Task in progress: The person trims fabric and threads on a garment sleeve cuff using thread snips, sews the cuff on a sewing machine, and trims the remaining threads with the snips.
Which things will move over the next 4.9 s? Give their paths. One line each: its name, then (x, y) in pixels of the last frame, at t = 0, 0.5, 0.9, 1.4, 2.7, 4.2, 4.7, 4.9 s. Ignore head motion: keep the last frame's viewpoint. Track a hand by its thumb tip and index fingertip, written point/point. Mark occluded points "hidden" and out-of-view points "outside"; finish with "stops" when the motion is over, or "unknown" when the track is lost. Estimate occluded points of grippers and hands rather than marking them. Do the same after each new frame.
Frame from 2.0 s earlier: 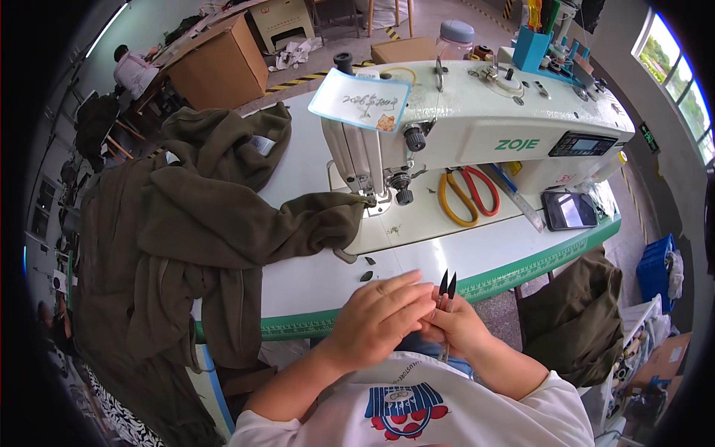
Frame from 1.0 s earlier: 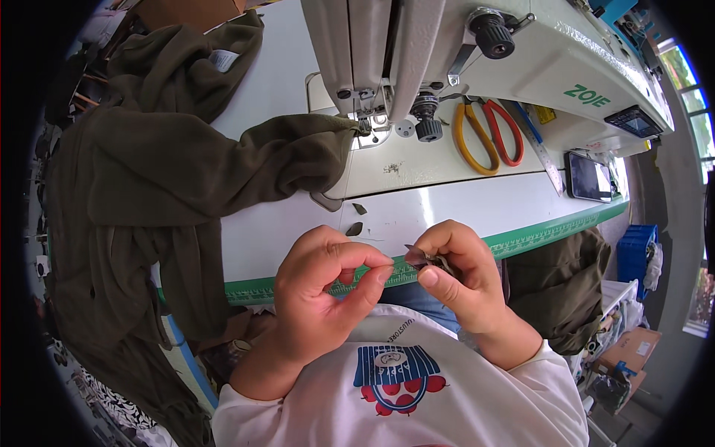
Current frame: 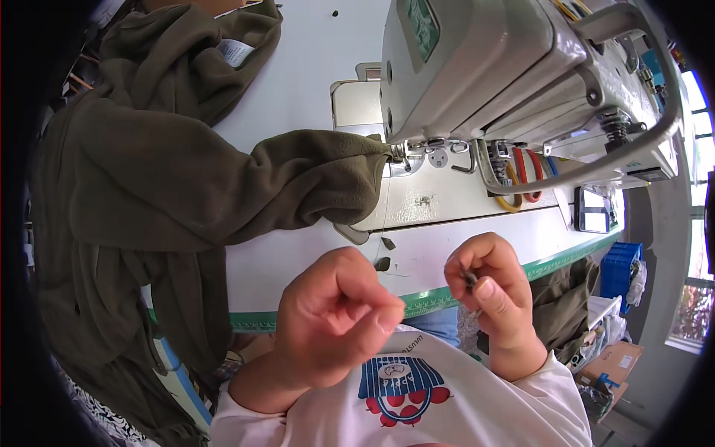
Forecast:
small metal thread snips: (470, 280) (446, 287) hidden hidden hidden hidden hidden hidden
left hand: (401, 322)/(389, 312) (412, 312)/(401, 308) (341, 137)/(335, 123) (382, 144)/(378, 147) (382, 149)/(382, 151) (362, 136)/(368, 131) (372, 166)/(371, 154) (362, 167)/(374, 154)
right hand: (483, 285)/(456, 261) (449, 294)/(442, 283) (524, 161)/(541, 142) (447, 169)/(454, 160) (457, 146)/(459, 133) (471, 147)/(470, 138) (517, 126)/(516, 126) (506, 134)/(516, 127)

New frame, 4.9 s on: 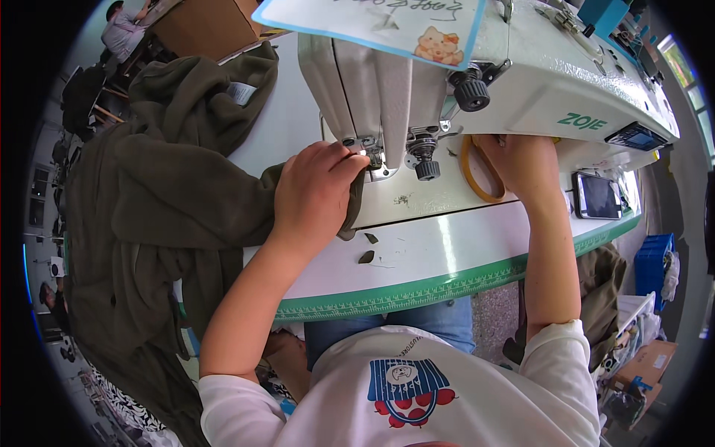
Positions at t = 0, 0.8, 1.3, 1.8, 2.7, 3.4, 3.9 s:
left hand: (348, 175)/(356, 163) (357, 184)/(362, 171) (357, 174)/(355, 163) (356, 175)/(357, 161) (355, 191)/(359, 186) (355, 191)/(358, 187) (355, 194)/(363, 181)
right hand: (479, 129)/(491, 120) (466, 150)/(474, 142) (398, 200)/(388, 186) (387, 191)/(385, 179) (396, 209)/(383, 191) (398, 209)/(383, 188) (399, 203)/(387, 186)

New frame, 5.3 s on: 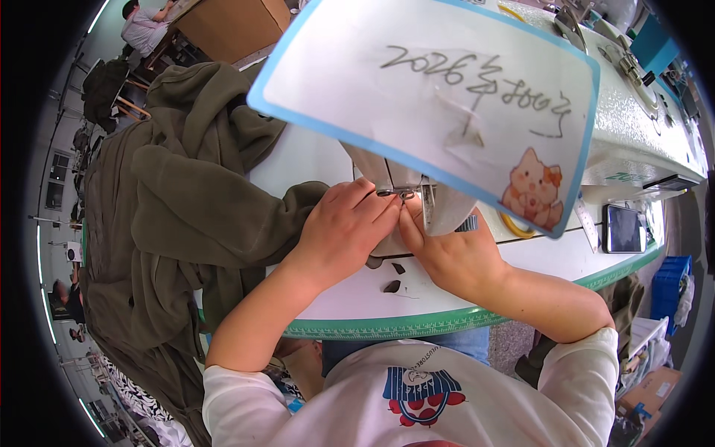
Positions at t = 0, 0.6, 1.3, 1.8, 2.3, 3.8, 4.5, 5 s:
olive green fleece garment: (184, 215) (185, 214) (184, 214) (185, 213) (184, 213) (186, 211) (175, 219) (156, 272)
left hand: (378, 224)/(392, 202) (376, 222)/(389, 204) (378, 220)/(392, 202) (379, 218)/(394, 198) (378, 212)/(387, 199) (373, 206)/(382, 197) (384, 198)/(387, 188) (335, 309)/(332, 303)
right hand: (426, 240)/(410, 210) (426, 240)/(405, 213) (445, 205)/(452, 208) (441, 216)/(453, 212) (453, 193)/(460, 193) (461, 197)/(446, 177) (417, 267)/(431, 261) (347, 329)/(359, 300)

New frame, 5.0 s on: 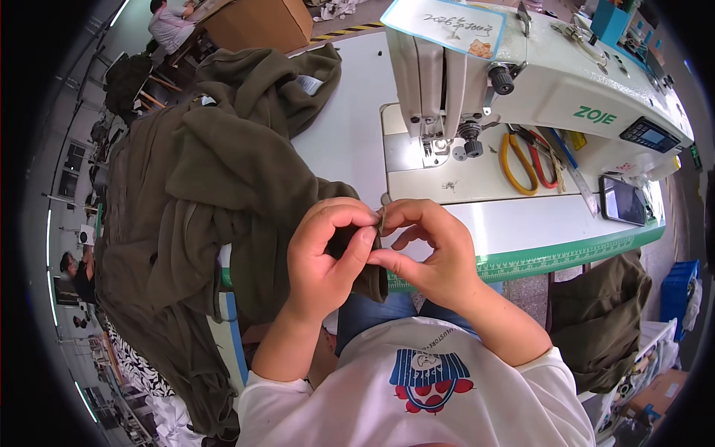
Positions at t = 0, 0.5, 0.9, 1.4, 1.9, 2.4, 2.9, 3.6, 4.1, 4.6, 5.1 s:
olive green fleece garment: (212, 184) (203, 198) (206, 202) (204, 204) (208, 203) stops
left hand: (368, 231)/(366, 223) (371, 280)/(340, 263) (356, 280)/(353, 284) (360, 284)/(362, 287) (371, 306)/(376, 312) (356, 291)/(364, 298) (349, 303)/(352, 302) (361, 303)/(361, 291) (373, 295)/(355, 282) (373, 289)/(363, 274) (376, 289)/(369, 264)
right hand: (376, 252)/(389, 221) (373, 264)/(370, 248) (385, 283)/(376, 266) (384, 286)/(371, 266) (396, 284)/(388, 262) (385, 277)/(380, 262) (385, 292)/(362, 276) (390, 300)/(364, 274) (381, 295)/(373, 269) (380, 290)/(378, 266) (375, 288)/(383, 260)

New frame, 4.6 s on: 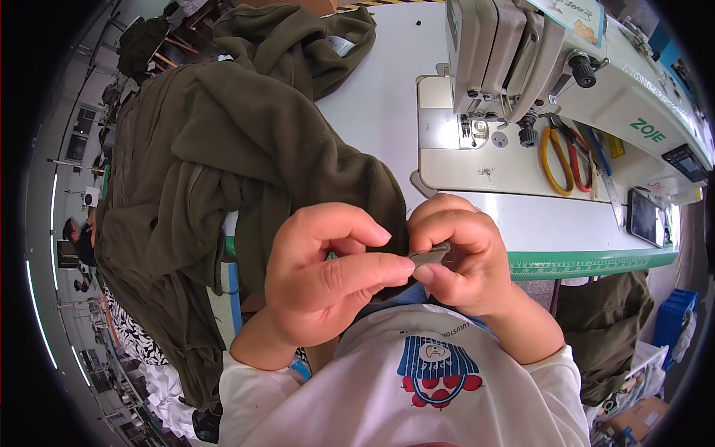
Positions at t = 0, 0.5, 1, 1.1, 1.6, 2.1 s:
left hand: (403, 280)/(397, 264) (406, 280)/(404, 252) (389, 269)/(396, 261) (387, 273)/(398, 269) (387, 300)/(384, 307) (375, 280)/(393, 268)
right hand: (408, 280)/(410, 253) (404, 279)/(418, 248) (418, 278)/(429, 257) (426, 280)/(426, 267) (426, 292)/(422, 283) (402, 283)/(406, 249)

